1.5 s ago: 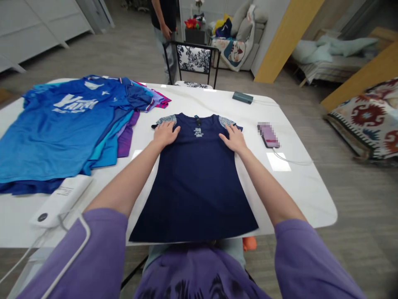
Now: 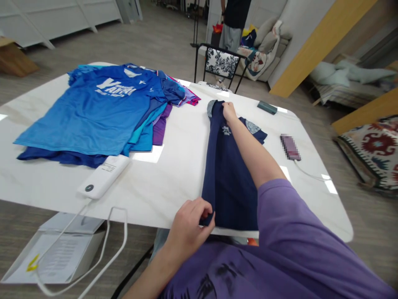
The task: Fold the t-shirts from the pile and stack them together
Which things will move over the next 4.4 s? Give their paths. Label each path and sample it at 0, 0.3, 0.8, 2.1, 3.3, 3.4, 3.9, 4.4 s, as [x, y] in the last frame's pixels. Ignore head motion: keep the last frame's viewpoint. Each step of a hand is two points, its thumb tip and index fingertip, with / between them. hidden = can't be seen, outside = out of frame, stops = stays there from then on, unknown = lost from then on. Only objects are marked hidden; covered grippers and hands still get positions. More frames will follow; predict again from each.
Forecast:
navy t-shirt with grey patterned shoulders: [230, 176] [232, 173] [229, 176] [216, 169] [221, 164] [221, 167] [224, 199] [219, 168]
left hand: [210, 213]/[210, 217] [238, 210]/[239, 201] [227, 205]/[228, 181] [240, 222]/[247, 220] [200, 232]/[213, 219] [200, 233]/[213, 226] [225, 298]/outside [229, 148]/[224, 136]
right hand: [223, 99]/[221, 104] [241, 118]/[241, 111] [219, 116]/[221, 110] [232, 112]/[236, 111] [234, 239]/[231, 216] [241, 234]/[231, 221] [279, 298]/[265, 282] [239, 141]/[241, 132]

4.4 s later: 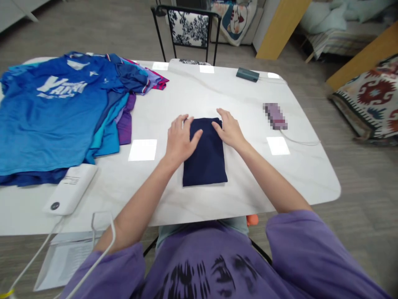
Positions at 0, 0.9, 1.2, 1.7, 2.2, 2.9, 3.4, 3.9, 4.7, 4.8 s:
navy t-shirt with grey patterned shoulders: [205, 154] [211, 150] [247, 157] [298, 167] [300, 156] stops
blue Yantai Marathon t-shirt: [50, 116] [50, 116] [50, 116] [50, 116] [50, 116] [54, 123] [61, 129] [190, 150] [206, 164] [206, 165]
left hand: [200, 131]/[193, 118] [228, 187]/[228, 186] [275, 197]/[271, 197] [323, 220]/[318, 209] [119, 160]/[116, 155] [60, 160]/[67, 160] [108, 163]/[111, 165] [251, 210]/[247, 199] [174, 128]/[168, 115] [170, 113]/[164, 104]
right hand: [212, 121]/[215, 110] [225, 138]/[228, 136] [263, 147]/[265, 144] [304, 149]/[311, 139] [251, 142]/[252, 133] [116, 83]/[123, 81] unknown

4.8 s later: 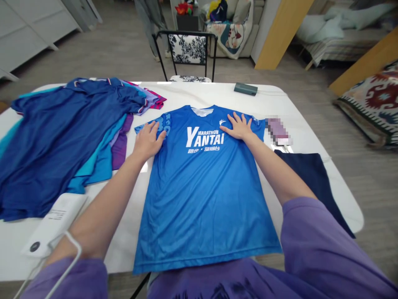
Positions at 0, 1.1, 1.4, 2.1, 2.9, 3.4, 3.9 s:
blue Yantai Marathon t-shirt: [205, 184] [174, 194] [174, 189] [212, 199] [205, 177] [197, 180] [196, 197]
left hand: [164, 135]/[159, 125] [144, 253]/[137, 257] [145, 256]/[143, 260] [224, 256]/[219, 246] [193, 225]/[185, 196] [188, 238]/[185, 212] [226, 262]/[230, 256]
right hand: [220, 127]/[228, 115] [123, 136]/[138, 126] [134, 132]/[143, 126] unknown

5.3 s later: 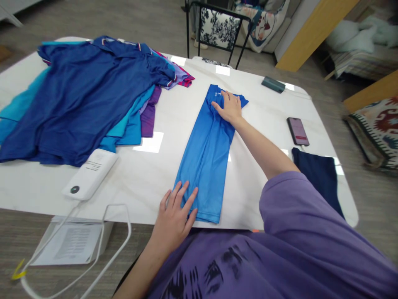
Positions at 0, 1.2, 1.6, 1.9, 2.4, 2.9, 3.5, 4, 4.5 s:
blue Yantai Marathon t-shirt: [208, 154] [224, 180] [225, 175] [223, 172] [225, 190] [233, 251] [222, 155] [220, 155] [258, 150]
left hand: [194, 209]/[200, 189] [213, 173]/[217, 162] [219, 126]/[213, 128] [194, 199]/[203, 192] [191, 233]/[209, 228] outside [214, 122]/[210, 113] [207, 121]/[197, 120] [245, 118]/[226, 101]
right hand: [212, 102]/[220, 95] [232, 249]/[228, 231] [237, 240]/[231, 226] [243, 232]/[230, 227] [244, 237]/[233, 234] outside [238, 122]/[240, 115] [238, 128]/[246, 127] [284, 129]/[284, 125]

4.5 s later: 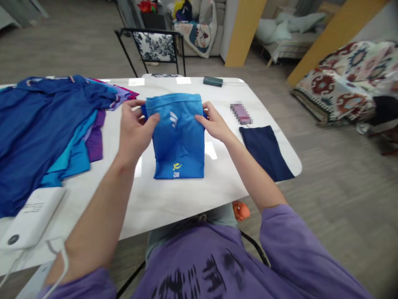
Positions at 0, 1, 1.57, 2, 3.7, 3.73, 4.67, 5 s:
blue Yantai Marathon t-shirt: [178, 137] [262, 157] [268, 145] stops
royal blue polo shirt with striped trim: [40, 133] [40, 133] [40, 133] [21, 143] [170, 150] [172, 151] [174, 151] [176, 157]
left hand: [163, 115]/[146, 106] [265, 153]/[262, 139] [170, 154]/[162, 141] [20, 195]/[22, 194] [236, 195]/[236, 178] [234, 195]/[235, 179] [100, 243]/[101, 237] [102, 254]/[105, 248]
right hand: [196, 114]/[203, 112] [269, 138]/[270, 128] [241, 139]/[239, 131] [135, 130]/[138, 130] [228, 90]/[233, 84] [228, 90]/[233, 84] [259, 182]/[255, 178] [261, 191]/[257, 184]

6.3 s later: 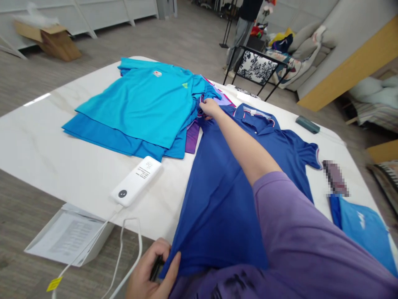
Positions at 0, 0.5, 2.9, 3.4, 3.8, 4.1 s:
royal blue polo shirt with striped trim: [227, 199] [275, 205] [259, 196] [257, 196] [265, 200] [269, 209]
left hand: [177, 256]/[167, 266] outside outside/[274, 275] [254, 274]/[264, 251] [208, 265]/[233, 263] [222, 276]/[231, 271]
right hand: [194, 103]/[199, 106] [283, 116]/[280, 118] [258, 103]/[259, 93] [253, 149]/[255, 137] outside/[277, 271] [288, 289]/[274, 275]

